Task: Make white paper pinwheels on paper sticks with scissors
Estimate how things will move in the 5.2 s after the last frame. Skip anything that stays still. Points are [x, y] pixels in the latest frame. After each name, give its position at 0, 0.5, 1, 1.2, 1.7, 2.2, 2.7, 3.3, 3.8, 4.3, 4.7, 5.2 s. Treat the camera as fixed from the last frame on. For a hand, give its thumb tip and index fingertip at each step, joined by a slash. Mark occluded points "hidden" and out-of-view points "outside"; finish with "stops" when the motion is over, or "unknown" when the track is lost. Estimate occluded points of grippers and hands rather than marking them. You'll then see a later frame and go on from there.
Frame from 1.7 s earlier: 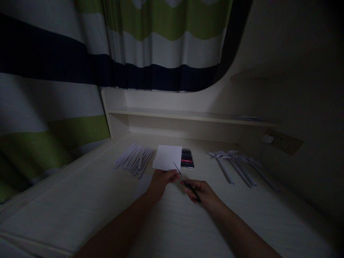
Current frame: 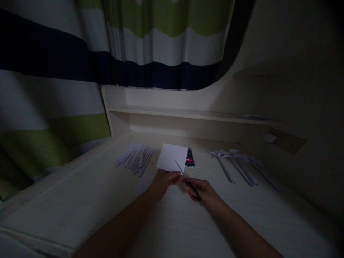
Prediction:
white paper square: [173, 158] [171, 159] [171, 159] [171, 159] [165, 156] [187, 179] [192, 165] [185, 166] [165, 152] [169, 155] stops
black-handled scissors: [188, 182] [187, 182] [187, 183] [187, 183] [184, 184] [207, 171] [214, 170] [205, 174] [191, 182] [188, 185] stops
left hand: [180, 173]/[181, 174] [172, 164]/[172, 162] [172, 164]/[171, 163] [172, 164]/[172, 163] [166, 160]/[167, 160] [183, 183]/[185, 175] [176, 168]/[178, 170] [188, 178]/[190, 180] [174, 164]/[173, 166] [177, 167]/[178, 172] stops
right hand: [184, 187]/[179, 183] [184, 189]/[180, 184] [183, 189]/[179, 183] [183, 189]/[179, 183] [182, 189]/[180, 186] [200, 173]/[201, 167] [205, 170]/[209, 164] [196, 174]/[201, 170] [184, 186]/[183, 180] [181, 190]/[178, 186] stops

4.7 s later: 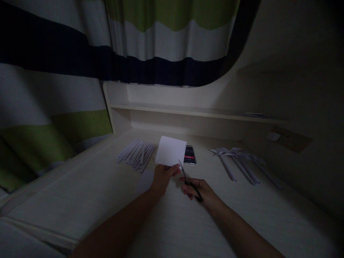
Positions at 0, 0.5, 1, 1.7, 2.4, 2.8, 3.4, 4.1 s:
left hand: [179, 165]/[180, 169] [180, 165]/[180, 169] [180, 165]/[180, 169] [182, 166]/[181, 171] [184, 168]/[183, 173] [184, 168]/[183, 172] [173, 160]/[172, 157] [172, 158]/[171, 156]
right hand: [182, 185]/[179, 181] [182, 186]/[178, 181] [182, 184]/[180, 182] [182, 185]/[181, 183] [182, 184]/[182, 182] [183, 183]/[183, 184] [181, 186]/[184, 187] [181, 187]/[183, 188]

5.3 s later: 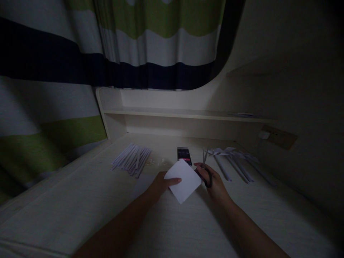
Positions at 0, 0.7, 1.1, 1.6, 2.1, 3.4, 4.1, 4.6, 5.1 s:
white paper square: [183, 181] [180, 174] [183, 166] [168, 156] [165, 154] [166, 155] [165, 156] [168, 156] [168, 157]
black-handled scissors: [205, 169] [199, 172] [204, 171] [190, 179] [183, 185] stops
left hand: [181, 180]/[181, 179] [169, 164]/[174, 166] [183, 179]/[185, 176] [173, 167]/[173, 171] [172, 166]/[173, 169] [175, 169]/[175, 170] [175, 169]/[173, 167] [176, 171]/[175, 170] [177, 172]/[175, 171]
right hand: [198, 167]/[196, 165] [192, 178]/[192, 169] [194, 172]/[197, 166] [183, 181]/[181, 177] [177, 191]/[174, 185] [177, 189]/[175, 186] [177, 189]/[177, 186] stops

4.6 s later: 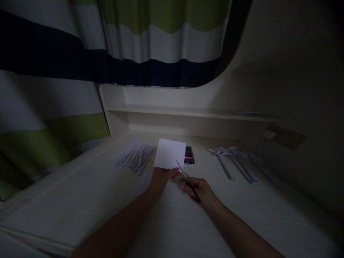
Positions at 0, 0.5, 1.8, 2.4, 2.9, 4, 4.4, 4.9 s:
white paper square: [170, 154] [171, 155] [170, 156] [176, 160] [187, 178] [171, 155] [171, 157] [173, 158]
black-handled scissors: [187, 182] [187, 182] [186, 184] [206, 168] [202, 170] [186, 184] stops
left hand: [179, 169]/[178, 168] [180, 169]/[178, 169] [173, 164]/[172, 162] [177, 169]/[176, 163] [182, 183]/[183, 181] [172, 163]/[172, 159] [171, 163]/[172, 161] [172, 164]/[174, 162]
right hand: [180, 186]/[180, 183] [180, 185]/[181, 184] [178, 187]/[181, 189] [199, 166]/[196, 165] [195, 177]/[195, 169] [181, 186]/[177, 190] stops

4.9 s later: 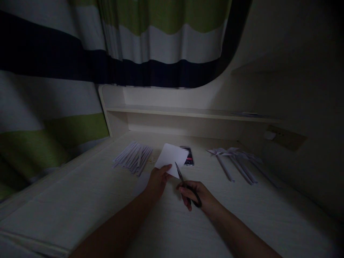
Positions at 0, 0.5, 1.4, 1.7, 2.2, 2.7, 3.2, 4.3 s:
white paper square: [172, 159] [171, 160] [171, 159] [171, 159] [166, 157] [187, 181] [189, 168] [166, 157]
black-handled scissors: [185, 185] [185, 185] [185, 185] [185, 185] [191, 181] [206, 169] [208, 169] [187, 184]
left hand: [171, 165]/[173, 163] [171, 165]/[173, 163] [172, 165]/[173, 163] [172, 165]/[173, 163] [167, 163]/[167, 163] [181, 185]/[185, 177] [176, 167]/[178, 166] [173, 166]/[175, 170]
right hand: [180, 189]/[177, 192] [179, 188]/[177, 191] [178, 189]/[179, 192] [178, 189]/[179, 192] [184, 184]/[184, 183] [199, 173]/[197, 167] [199, 172]/[200, 165] [181, 187]/[179, 186]

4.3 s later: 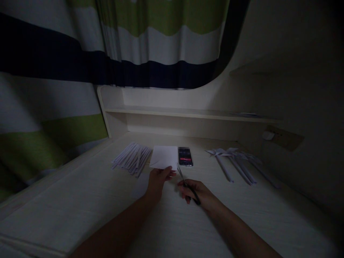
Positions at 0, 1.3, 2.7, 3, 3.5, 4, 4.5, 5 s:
left hand: [172, 167]/[174, 171] [176, 170]/[176, 173] [177, 174]/[177, 177] stops
right hand: [179, 188]/[178, 187] [178, 189]/[176, 190] [178, 189]/[180, 191] [178, 189]/[180, 192] [177, 190]/[181, 193] [180, 190]/[185, 192] stops

